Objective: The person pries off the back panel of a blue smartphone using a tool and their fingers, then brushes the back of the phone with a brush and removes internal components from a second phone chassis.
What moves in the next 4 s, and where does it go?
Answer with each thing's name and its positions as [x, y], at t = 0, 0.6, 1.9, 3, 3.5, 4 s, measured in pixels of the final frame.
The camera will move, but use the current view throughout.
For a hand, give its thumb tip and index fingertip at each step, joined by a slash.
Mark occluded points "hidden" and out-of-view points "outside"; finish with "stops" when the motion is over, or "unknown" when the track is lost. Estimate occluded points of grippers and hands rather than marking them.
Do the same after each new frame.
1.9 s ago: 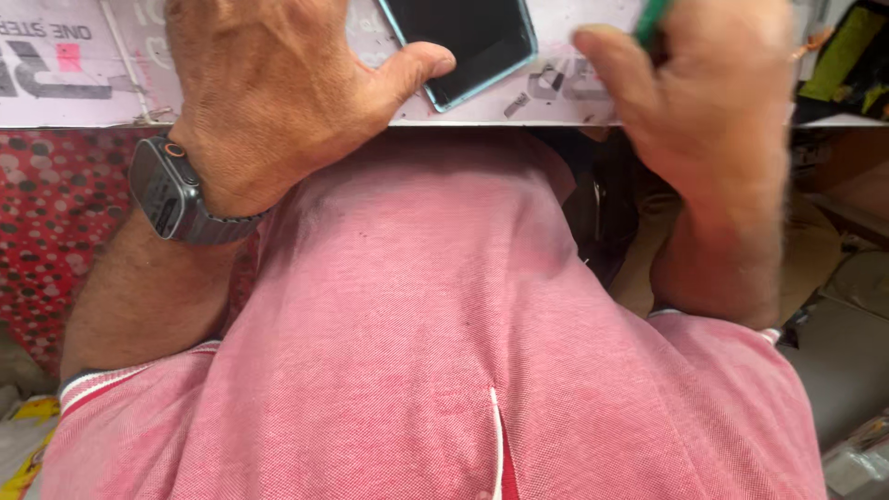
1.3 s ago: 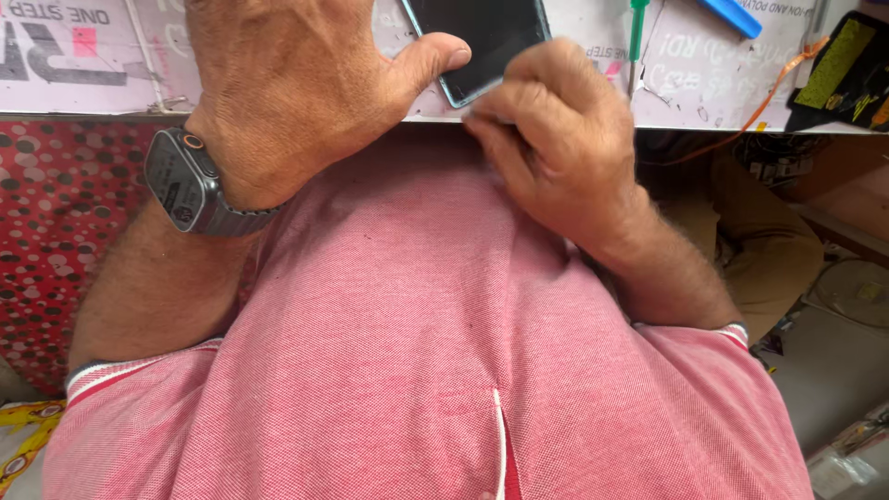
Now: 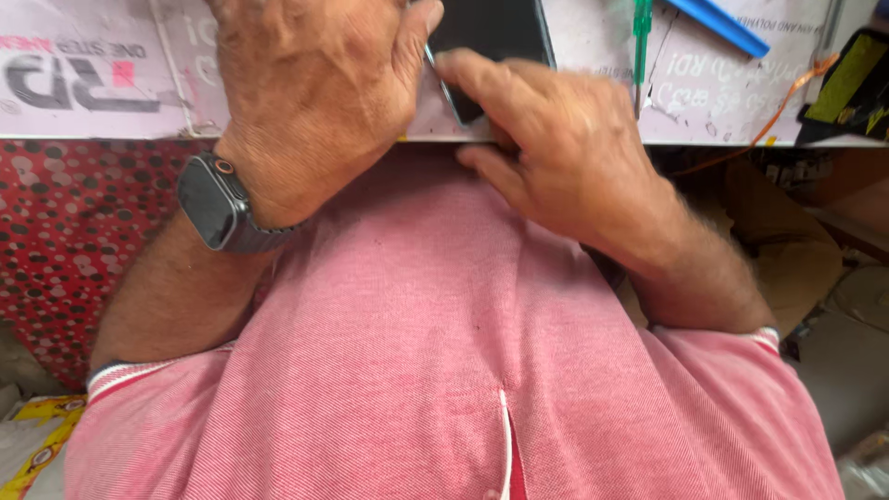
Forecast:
light blue phone back panel: [486, 31] [482, 32] [486, 20] [485, 21] outside outside
left hand: [420, 23]/[382, 25] [419, 16]/[386, 22] [407, 12]/outside [358, 11]/outside outside [446, 62]/outside
right hand: [478, 161]/[466, 79] [464, 145]/[462, 99] [474, 141]/[473, 82] [549, 105]/[584, 82] [537, 41]/outside [571, 18]/outside

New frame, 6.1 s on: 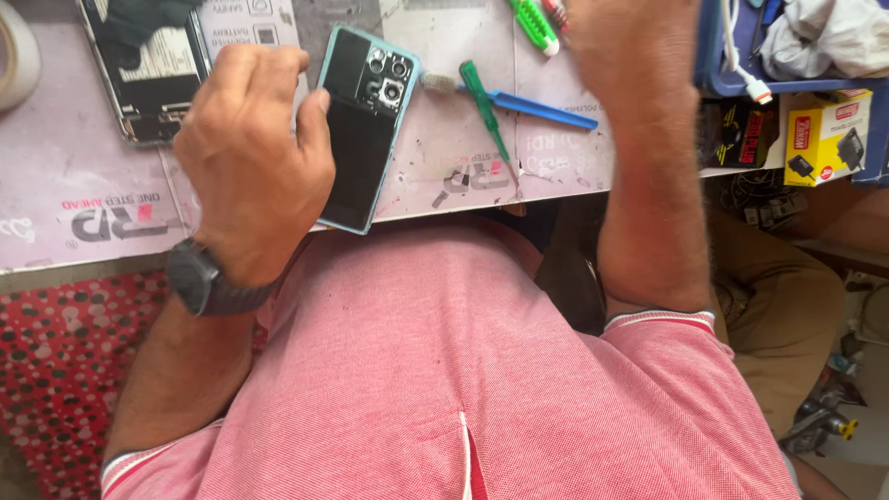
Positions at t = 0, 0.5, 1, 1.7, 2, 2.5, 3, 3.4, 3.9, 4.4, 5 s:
light blue phone back panel: [358, 129] [344, 131] [341, 118] [342, 112] [343, 114] [356, 119] [359, 115] [359, 113] [358, 122] [356, 126] [358, 133]
blue toothbrush: [514, 103] [509, 81] [416, 65] [411, 25] [394, 26] [445, 32] [396, 33] [423, 36] [463, 70] [462, 83] [470, 93]
left hand: [315, 104]/[300, 80] [373, 226]/[283, 137] [364, 219]/[261, 138] [353, 217]/[266, 149] [357, 213]/[275, 149] [372, 215]/[314, 169] [376, 215]/[313, 172] [374, 216]/[314, 174] [370, 216]/[314, 174] [367, 217]/[309, 169] [355, 225]/[309, 170]
right hand: [585, 2]/[592, 17] [512, 92]/[531, 84] [452, 80]/[418, 49] [454, 74]/[402, 47] [436, 74]/[389, 39] [476, 58]/[443, 22] [460, 64]/[413, 32] [468, 66]/[431, 39] [494, 98]/[464, 74] [491, 112]/[457, 87] [501, 156]/[491, 149]

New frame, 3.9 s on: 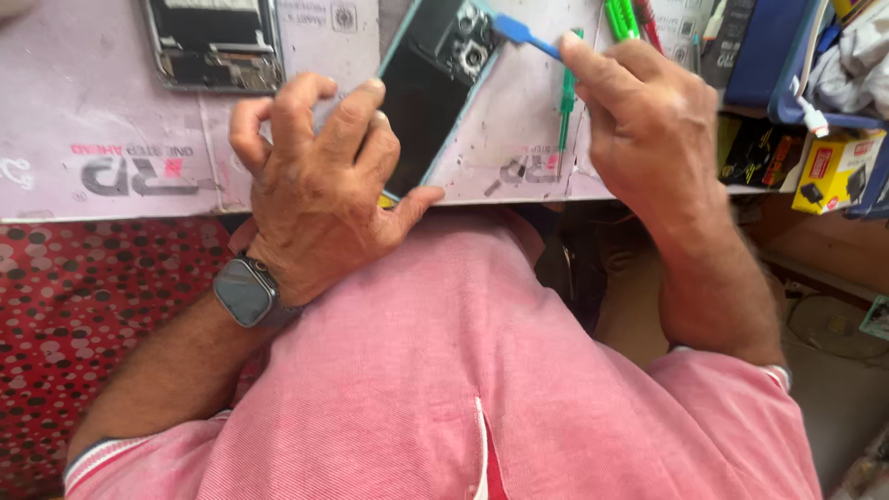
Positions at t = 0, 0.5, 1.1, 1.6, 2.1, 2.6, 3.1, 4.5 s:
light blue phone back panel: [433, 92] [429, 96] [430, 104] [420, 116] [417, 125] [420, 130] [420, 135] [440, 85]
blue toothbrush: [556, 53] [548, 65] [547, 77] [500, 90] [473, 178] [430, 168] [472, 179] [618, 68]
left hand: [426, 194]/[378, 142] [422, 194]/[372, 135] [409, 201]/[372, 136] [411, 206]/[376, 132] [403, 199]/[364, 83] [413, 201]/[366, 95] [406, 202]/[368, 101] [437, 162]/[376, 42]
right hand: [581, 88]/[560, 58] [571, 102]/[547, 70] [567, 149]/[559, 140] [534, 141]/[508, 117] [529, 169]/[501, 159] [466, 186]/[430, 161] [505, 199]/[473, 176] [625, 99]/[636, 59]

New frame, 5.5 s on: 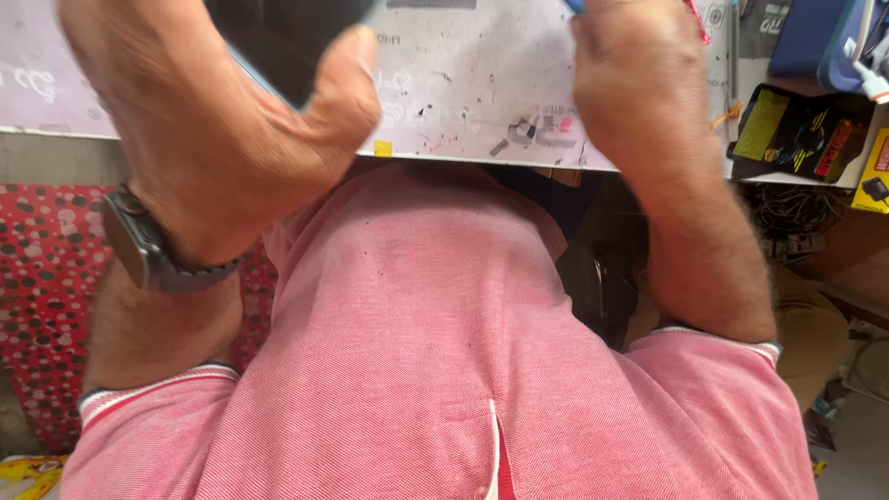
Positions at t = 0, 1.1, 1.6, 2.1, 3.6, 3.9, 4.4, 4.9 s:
light blue phone back panel: [292, 35] hidden [196, 46] [229, 45] [299, 2] outside outside [356, 4]
blue toothbrush: [575, 6] [422, 30] [427, 25] [415, 160] [474, 186] [423, 169] [599, 31] hidden
right hand: [572, 34]/[566, 12] [448, 94]/[425, 57] [459, 95]/[441, 68] [538, 130]/[521, 95] [538, 189]/[536, 179] [511, 179]/[472, 151] [609, 64]/[620, 38] outside

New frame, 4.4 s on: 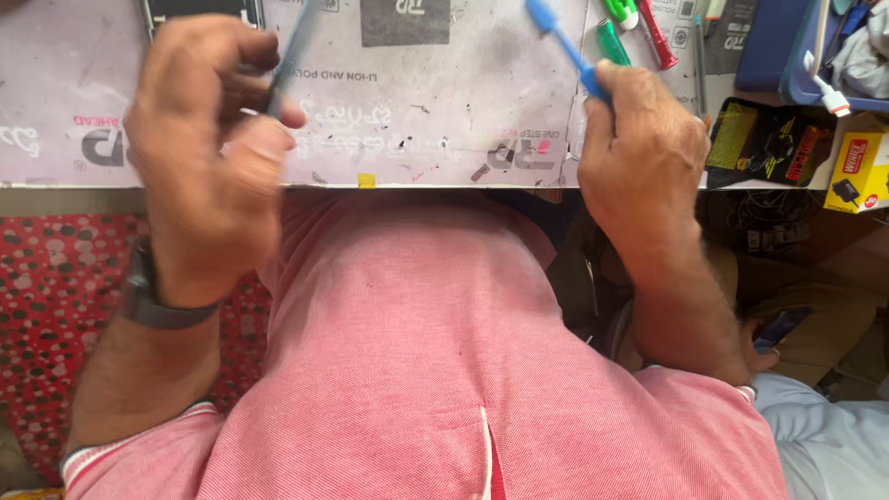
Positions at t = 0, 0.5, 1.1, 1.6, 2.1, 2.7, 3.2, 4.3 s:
light blue phone back panel: [294, 49] [343, 53] [327, 52] [298, 52] [233, 29] [239, 28] [363, 16] [429, 93]
blue toothbrush: [581, 67] hidden hidden [558, 88] [558, 88] [489, 3] [505, 108] [531, 108]
left hand: [270, 132]/[259, 63] [349, 126]/[299, 51] [339, 130]/[283, 43] [309, 123]/[255, 30] [241, 110]/[203, 20] [230, 130]/[203, 36] [260, 79]/[344, 60] [373, 58]/[387, 85]
right hand: [592, 96]/[601, 72] [462, 35]/[463, 1] [477, 16]/outside [386, 235]/[401, 228] [395, 245]/[397, 233] [504, 59]/[518, 49] [519, 139]/[526, 103] [538, 135]/[546, 98]

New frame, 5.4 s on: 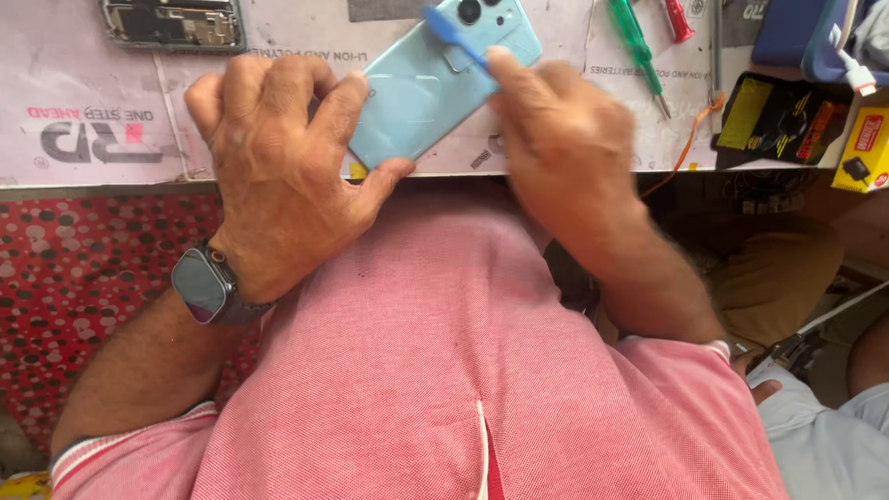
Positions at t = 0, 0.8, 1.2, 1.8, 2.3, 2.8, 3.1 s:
light blue phone back panel: [438, 76] [439, 81] [429, 84] [469, 56] [464, 22] [512, 6] outside
blue toothbrush: [481, 62] [529, 119] [607, 85] [651, 148] stops
left hand: [396, 169]/[358, 97] [399, 173]/[351, 79] [399, 201]/[355, 93] [358, 91]/[378, 97] [367, 75]/[409, 62] [375, 83]/[415, 78] [325, 22]/outside
right hand: [496, 104]/[492, 58] [532, 133]/[537, 95] [579, 101]/[603, 60] [494, 80]/[490, 45] outside [521, 82]/outside [591, 28]/outside

